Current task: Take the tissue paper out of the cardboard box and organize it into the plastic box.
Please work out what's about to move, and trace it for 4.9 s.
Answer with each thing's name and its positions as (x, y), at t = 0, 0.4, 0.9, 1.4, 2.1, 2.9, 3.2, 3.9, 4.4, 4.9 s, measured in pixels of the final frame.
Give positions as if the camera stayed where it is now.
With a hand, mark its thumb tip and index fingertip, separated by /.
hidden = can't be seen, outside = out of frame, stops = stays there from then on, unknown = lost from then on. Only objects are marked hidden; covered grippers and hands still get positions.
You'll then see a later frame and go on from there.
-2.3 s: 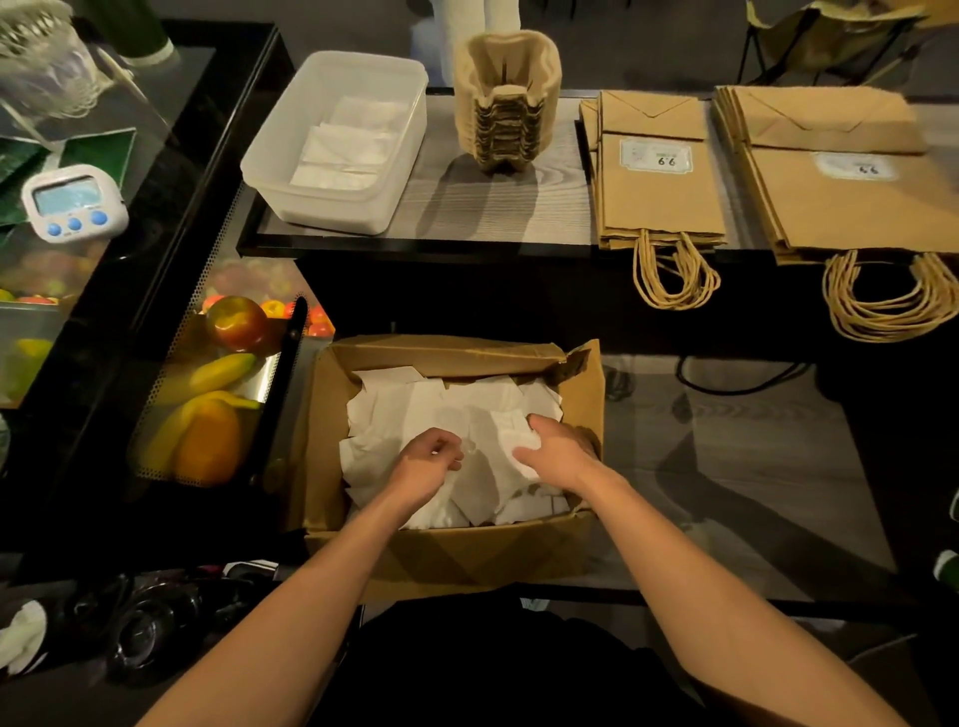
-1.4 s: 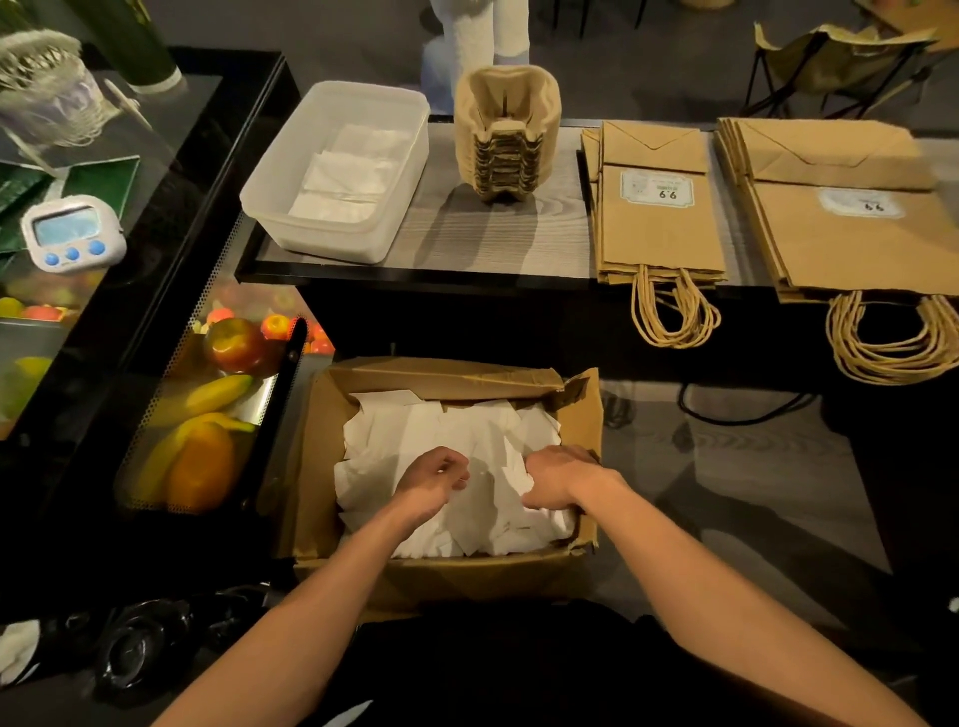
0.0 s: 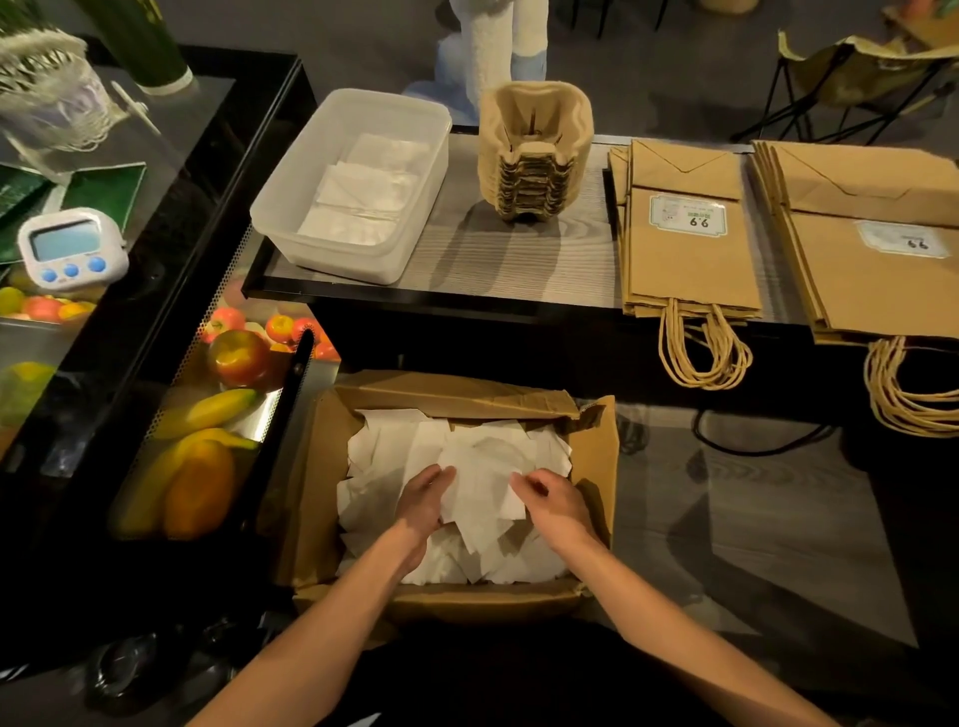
stack of white tissues: (482, 487) (488, 479) (480, 500) (493, 498) (498, 480) (494, 468) (482, 492) (488, 485) (502, 465) (479, 477)
left hand: (451, 462)/(446, 459) (462, 455)/(446, 459) (472, 469)/(469, 469) (454, 466)/(440, 470) (454, 456)/(433, 460) (462, 481)/(442, 467) (465, 481)/(460, 464) (462, 467)/(467, 472) (456, 458)/(438, 452) (457, 467)/(459, 481)
right hand: (513, 474)/(517, 488) (515, 466)/(516, 457) (489, 480)/(500, 483) (499, 482)/(491, 474) (512, 466)/(500, 455) (507, 449)/(504, 446) (482, 470)/(486, 475) (497, 467)/(506, 466) (510, 447)/(516, 425) (487, 472)/(474, 450)

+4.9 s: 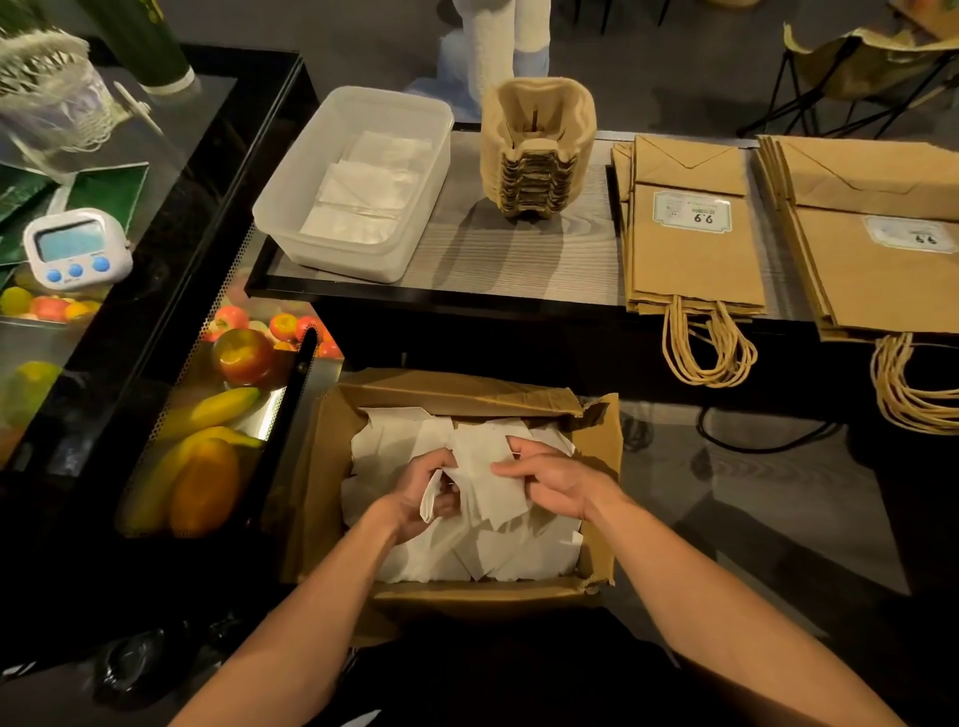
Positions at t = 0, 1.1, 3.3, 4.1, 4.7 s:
stack of white tissues: (482, 475) (487, 451) (444, 492) (475, 467) (451, 503)
left hand: (460, 466)/(462, 480) (458, 421)/(480, 432) unknown
right hand: (490, 470)/(477, 449) (496, 446)/(487, 423) (438, 483)/(452, 451) (472, 451)/(485, 413) (519, 467)/(518, 451)

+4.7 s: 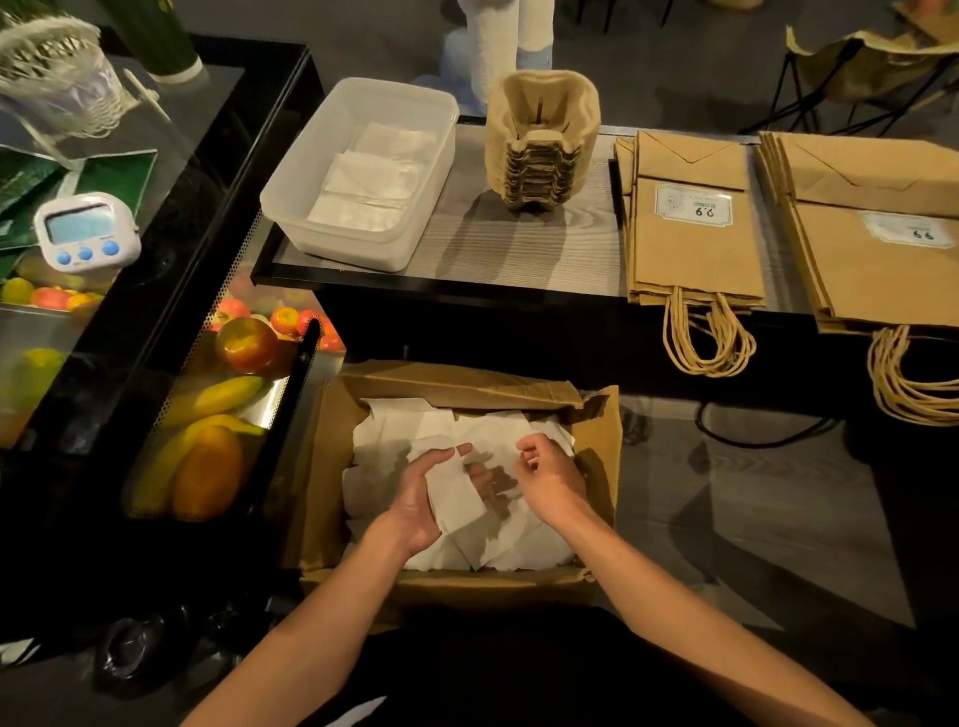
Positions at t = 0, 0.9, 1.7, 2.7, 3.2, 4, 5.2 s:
stack of white tissues: (453, 492) (432, 500) (449, 508) (467, 475) (443, 474) (445, 479) (471, 483)
left hand: (464, 449)/(477, 449) (440, 463)/(450, 461) (480, 478)/(481, 471) (512, 491)/(496, 459) (486, 491)/(465, 465) (475, 487)/(456, 465) (437, 429)/(489, 451)
right hand: (519, 458)/(519, 442) (492, 459)/(510, 447) (511, 426)/(520, 422) (510, 418)/(530, 405) (511, 414)/(514, 408) (503, 446)/(509, 428) (484, 459)/(490, 438)

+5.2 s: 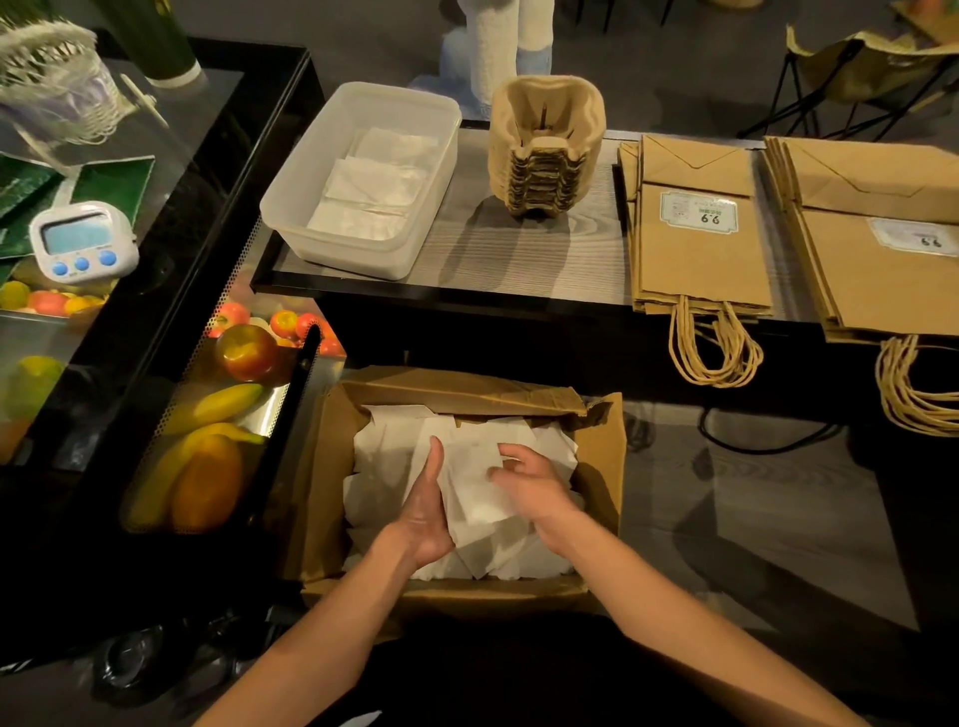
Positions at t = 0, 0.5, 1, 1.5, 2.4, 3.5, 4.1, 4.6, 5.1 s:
stack of white tissues: (474, 492) (459, 505) (448, 517) (441, 514) (454, 501) (465, 501) (472, 493) stops
left hand: (440, 438)/(492, 460) (462, 469)/(481, 466) (460, 485)/(466, 479) (449, 476)/(457, 472) (479, 476)/(459, 469) (485, 473)/(464, 469) (465, 480)/(481, 477) (455, 461)/(476, 467) (480, 476)/(480, 471)
right hand: (487, 468)/(492, 445) (524, 471)/(526, 443) (501, 519)/(506, 483) (508, 479)/(512, 470) (501, 466)/(505, 456) (488, 454)/(492, 444) (487, 457)/(508, 427) (492, 450)/(489, 439) (528, 457)/(515, 450)

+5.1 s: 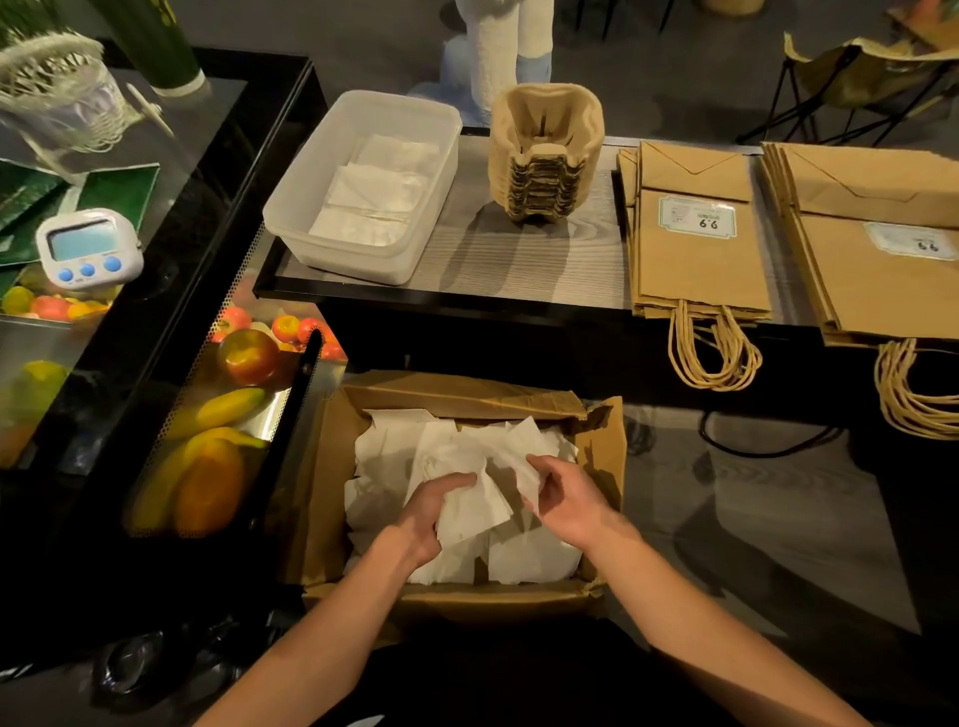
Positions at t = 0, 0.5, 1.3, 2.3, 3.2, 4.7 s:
stack of white tissues: (475, 492) (478, 490) (476, 472) (479, 476) (492, 373) (527, 243)
left hand: (481, 480)/(481, 475) (469, 454)/(485, 467) (483, 459)/(500, 458) (492, 447)/(512, 450) (494, 352)/(519, 338) (510, 262)/(492, 195)
right hand: (528, 461)/(516, 453) (490, 458)/(506, 437) (488, 461)/(496, 424) (491, 448)/(489, 424) (499, 389)/(509, 357) (542, 261)/(563, 192)

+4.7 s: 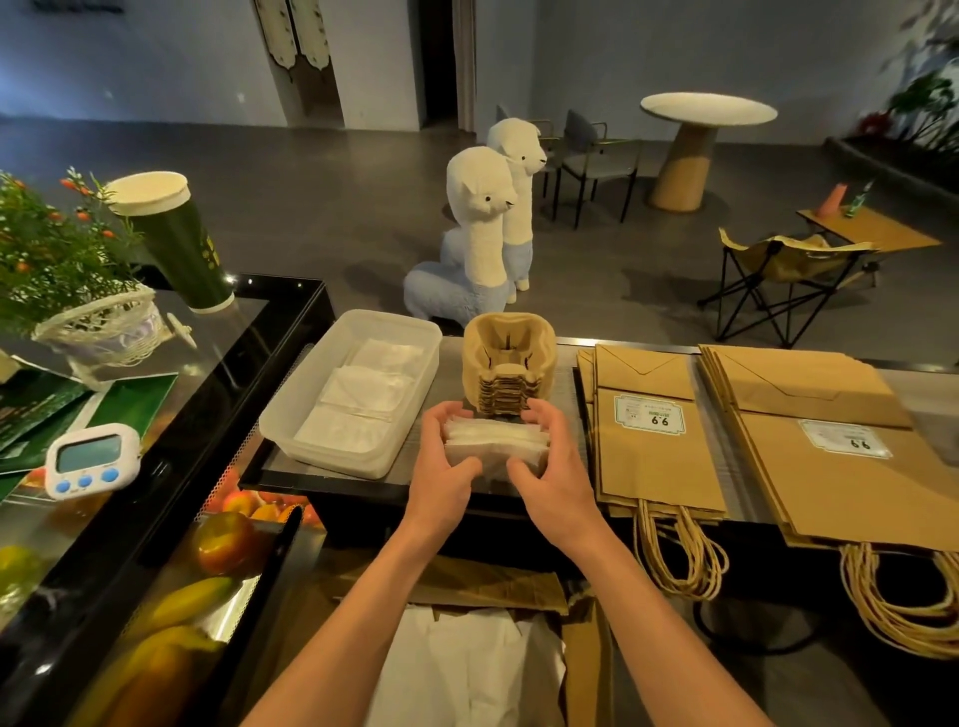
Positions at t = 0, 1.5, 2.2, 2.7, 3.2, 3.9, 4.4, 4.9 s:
stack of white tissues: (494, 445) (479, 421) (367, 334) (386, 333) (386, 351) (375, 362) stops
left hand: (480, 461)/(463, 403) (454, 416)/(447, 389) (338, 333)/(335, 313) (364, 342)/(367, 314) (368, 348)/(374, 345) (353, 362)/(343, 335) (395, 548)/(393, 521) (391, 682)/(394, 659)
right hand: (510, 459)/(525, 401) (505, 424)/(512, 383) (392, 329)/(396, 322) (394, 341)/(399, 337) (391, 349)/(399, 356) (409, 377)/(394, 366) (449, 540)/(439, 528) (462, 695)/(459, 676)

